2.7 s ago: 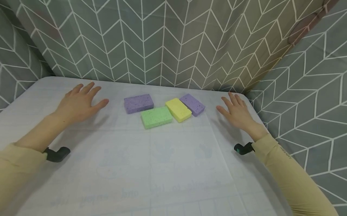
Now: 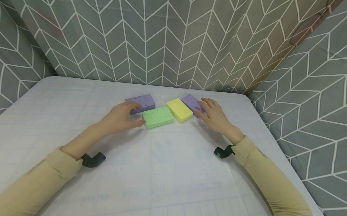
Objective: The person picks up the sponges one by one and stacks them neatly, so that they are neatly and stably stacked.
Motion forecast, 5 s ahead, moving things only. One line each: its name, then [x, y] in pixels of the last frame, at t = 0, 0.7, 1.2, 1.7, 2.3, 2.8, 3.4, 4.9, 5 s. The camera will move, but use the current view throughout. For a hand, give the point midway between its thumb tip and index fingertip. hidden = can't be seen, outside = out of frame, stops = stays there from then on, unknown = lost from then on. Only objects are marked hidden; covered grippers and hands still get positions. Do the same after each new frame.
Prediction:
left hand: [141, 115] [145, 117] [147, 118] [146, 118] [146, 118] [145, 117] [147, 117] [151, 118] [151, 118]
right hand: [196, 106] [194, 106] [194, 107] [193, 107] [192, 109] [191, 110] [189, 110] [182, 118] [181, 118]

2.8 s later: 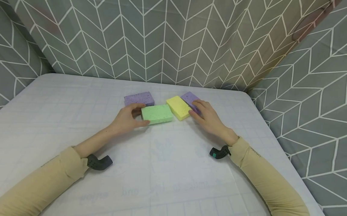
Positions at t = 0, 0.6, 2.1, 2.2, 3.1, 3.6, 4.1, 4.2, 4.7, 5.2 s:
green sponge: [157, 114] [159, 114] [163, 116] [164, 116] [166, 119] [167, 119] stops
right hand: [191, 107] [189, 108] [182, 115] [181, 116] [179, 120] stops

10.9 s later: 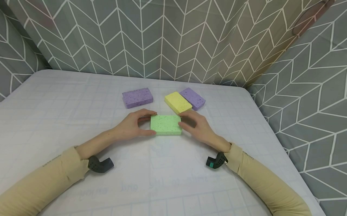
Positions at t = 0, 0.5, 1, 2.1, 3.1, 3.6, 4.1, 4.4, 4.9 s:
right hand: [178, 120] [180, 118] [181, 117] [187, 111] [188, 111] [187, 111] [186, 110] stops

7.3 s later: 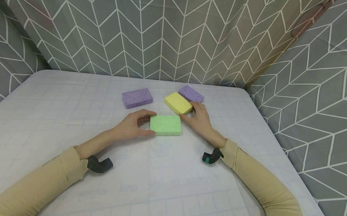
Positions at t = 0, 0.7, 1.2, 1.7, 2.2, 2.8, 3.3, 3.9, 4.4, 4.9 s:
yellow sponge: [178, 104] [179, 104] [179, 104] [179, 104] [178, 103] [176, 104] [175, 105] [174, 106] [173, 106] [171, 109]

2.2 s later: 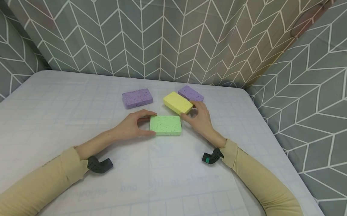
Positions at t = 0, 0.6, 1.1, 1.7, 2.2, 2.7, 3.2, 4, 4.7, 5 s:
yellow sponge: [178, 103] [176, 104] [175, 105] [174, 105] [173, 106] [171, 108] [170, 111] [169, 115] [168, 118] [166, 119]
right hand: [185, 108] [183, 109] [182, 110] [182, 110] [182, 109] [181, 110] [180, 113] [179, 116] [178, 118] [177, 119]

